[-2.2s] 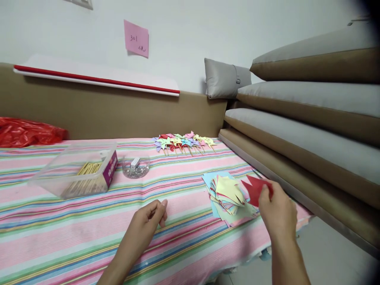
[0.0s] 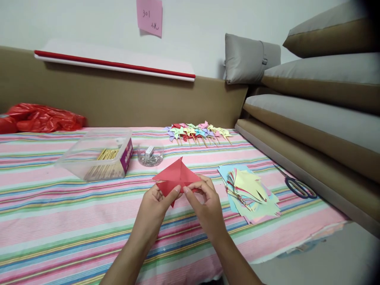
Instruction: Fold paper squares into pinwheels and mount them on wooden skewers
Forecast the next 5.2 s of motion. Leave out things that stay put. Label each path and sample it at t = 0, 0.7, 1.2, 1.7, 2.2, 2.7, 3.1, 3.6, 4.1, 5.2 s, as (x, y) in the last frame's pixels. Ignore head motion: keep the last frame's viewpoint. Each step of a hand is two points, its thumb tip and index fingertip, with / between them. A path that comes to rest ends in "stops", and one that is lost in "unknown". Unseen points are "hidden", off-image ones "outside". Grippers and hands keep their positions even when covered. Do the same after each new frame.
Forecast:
red paper pinwheel: (178, 180) (182, 181) (191, 183) (184, 183) (185, 186) (182, 186) (183, 187) (182, 184) stops
left hand: (183, 186)/(180, 189) (186, 187)/(179, 181) (188, 191)/(178, 173) (183, 186)/(181, 191) (182, 186)/(182, 191) (181, 184)/(180, 192) (183, 185)/(176, 197) (182, 185)/(178, 195) (185, 186)/(177, 197) (177, 185)/(179, 198)
right hand: (187, 189)/(187, 191) (200, 180)/(193, 180) (193, 184)/(188, 181) (186, 185)/(182, 181) (192, 182)/(189, 181) (189, 186)/(186, 184) (188, 188)/(188, 188) (187, 191)/(188, 187) (189, 190)/(186, 190) (192, 190)/(189, 190)

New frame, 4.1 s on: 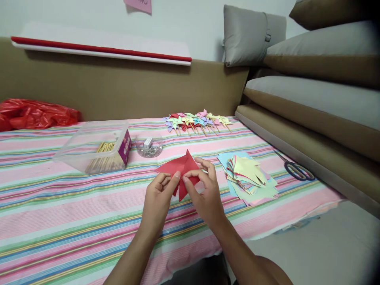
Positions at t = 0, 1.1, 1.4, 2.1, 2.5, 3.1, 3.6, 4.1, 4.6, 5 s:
right hand: (187, 177)/(184, 178) (190, 177)/(187, 177) (189, 178)/(187, 178) (189, 176)/(188, 178) (188, 177)/(187, 178) (197, 177)/(191, 174) (185, 182)/(182, 183) (188, 176)/(188, 179) stops

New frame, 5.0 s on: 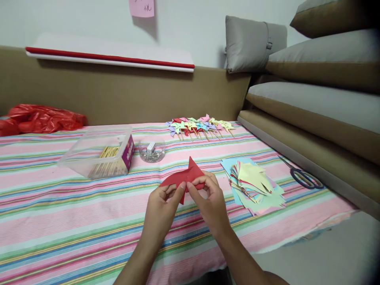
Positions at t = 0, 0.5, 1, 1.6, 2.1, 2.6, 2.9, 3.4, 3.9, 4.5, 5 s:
red paper pinwheel: (185, 179) (185, 178) (187, 182) (190, 176) (183, 178) (174, 179) (178, 178) (185, 179) (186, 180) (188, 179) (190, 177)
left hand: (189, 183)/(186, 196) (187, 183)/(182, 194) (187, 188)/(178, 169) (188, 183)/(188, 183) (179, 178)/(179, 183) (172, 177)/(173, 182) (179, 179)/(176, 190) (187, 182)/(185, 193) (186, 182)/(185, 193) (187, 183)/(188, 191) (190, 185)/(187, 190)
right hand: (190, 183)/(192, 187) (190, 183)/(192, 188) (191, 187)/(187, 181) (193, 178)/(188, 177) (186, 181)/(183, 175) (190, 193)/(182, 192) (191, 188)/(187, 188) (191, 185)/(191, 187) stops

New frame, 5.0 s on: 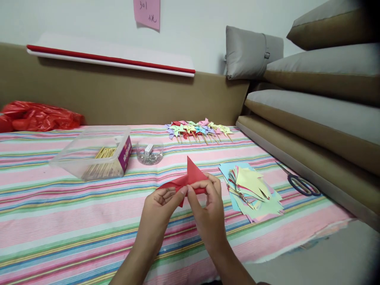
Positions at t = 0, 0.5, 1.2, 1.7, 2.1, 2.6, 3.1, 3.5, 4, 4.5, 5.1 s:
red paper pinwheel: (188, 181) (183, 182) (189, 197) (191, 185) (186, 185) (169, 179) (173, 181) (180, 183) stops
left hand: (187, 189)/(184, 194) (182, 185)/(175, 198) (187, 197)/(190, 203) (188, 191)/(183, 179) (186, 186)/(186, 193) (168, 177)/(168, 181) (174, 182)/(170, 192) (181, 185)/(177, 196) (183, 186)/(180, 198) (185, 186)/(181, 197) (184, 187)/(174, 202)
right hand: (191, 186)/(191, 190) (199, 184)/(204, 177) (188, 200)/(184, 197) (191, 185)/(188, 184) (185, 185)/(180, 187) (194, 194)/(189, 181) (186, 194)/(180, 194) (189, 189)/(187, 190) (191, 188)/(190, 189) (189, 188)/(189, 189) (187, 189)/(188, 191)

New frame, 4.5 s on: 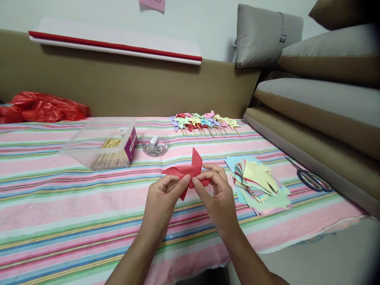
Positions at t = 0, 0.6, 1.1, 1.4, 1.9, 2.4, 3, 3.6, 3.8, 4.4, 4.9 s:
red paper pinwheel: (191, 174) (190, 174) (153, 170) (154, 178) (142, 179) (136, 175) (134, 176) (140, 182) (155, 186) (173, 175) (176, 174)
left hand: (191, 177)/(187, 187) (191, 177)/(181, 192) (152, 175)/(147, 186) (151, 183)/(153, 189) (133, 186)/(135, 195) (133, 184)/(135, 190) (129, 184)/(126, 193) (140, 184)/(131, 197) (154, 189)/(143, 202) (174, 175)/(167, 185) (176, 175)/(168, 188)
right hand: (196, 179)/(196, 180) (194, 179)/(194, 182) (196, 174)/(191, 178) (191, 176)/(189, 180) (157, 142)/(154, 144) (156, 146)/(157, 142) (157, 148)/(157, 144) (205, 185)/(204, 191) (212, 188)/(208, 186) (201, 198)/(201, 183) (204, 174)/(200, 173)

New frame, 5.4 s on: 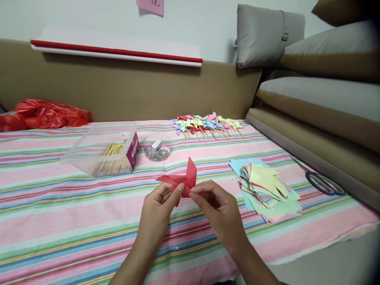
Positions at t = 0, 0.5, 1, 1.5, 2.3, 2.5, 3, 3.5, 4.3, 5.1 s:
red paper pinwheel: (183, 182) (185, 186) (187, 187) (191, 188) (194, 188) (195, 189) (191, 213) (192, 209) (184, 191) (190, 169)
left hand: (185, 186)/(179, 199) (186, 187)/(180, 200) (191, 189)/(184, 200) (191, 193)/(192, 197) (192, 194)/(196, 193) (190, 196)/(195, 190) (183, 212)/(194, 206) (181, 207)/(194, 203) (180, 193)/(185, 192) (116, 143)/(111, 144)
right hand: (192, 194)/(192, 195) (195, 194)/(191, 196) (195, 194)/(191, 198) (196, 193)/(195, 196) (197, 190)/(195, 182) (196, 191)/(194, 188) (204, 200)/(197, 202) (205, 203)/(194, 202) (187, 190)/(183, 191) (188, 169)/(189, 177)

